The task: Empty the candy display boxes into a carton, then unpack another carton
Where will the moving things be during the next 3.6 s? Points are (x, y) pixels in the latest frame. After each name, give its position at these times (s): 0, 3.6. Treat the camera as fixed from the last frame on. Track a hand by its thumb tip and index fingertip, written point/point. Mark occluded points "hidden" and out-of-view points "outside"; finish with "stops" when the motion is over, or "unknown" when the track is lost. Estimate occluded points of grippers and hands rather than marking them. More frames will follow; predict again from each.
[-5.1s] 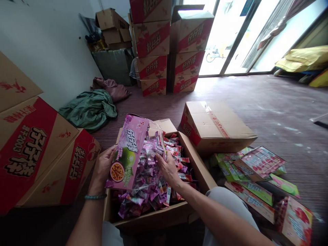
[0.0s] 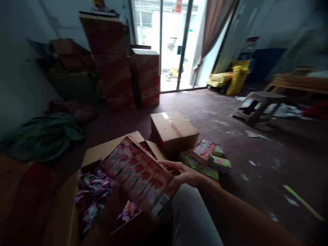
red candy display box with white back: (139, 176) (94, 165)
right hand: (175, 185)/(159, 161) (121, 167)/(123, 163)

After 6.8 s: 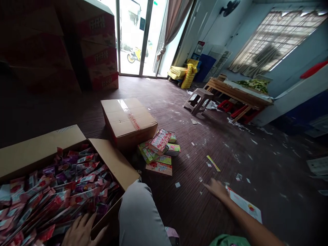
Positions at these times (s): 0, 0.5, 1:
pink-red candy display box: (160, 141) (160, 141) (153, 144)
left hand: (102, 231)/(101, 218) (101, 231)/(95, 218) (103, 219)/(98, 204)

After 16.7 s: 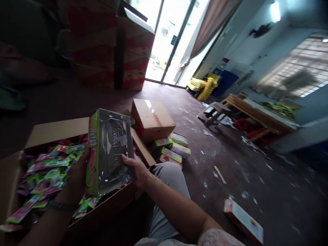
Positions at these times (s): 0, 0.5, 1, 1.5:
left hand: (96, 148)/(111, 148) (129, 186)/(131, 173) (126, 186)/(128, 174) (125, 188)/(130, 175)

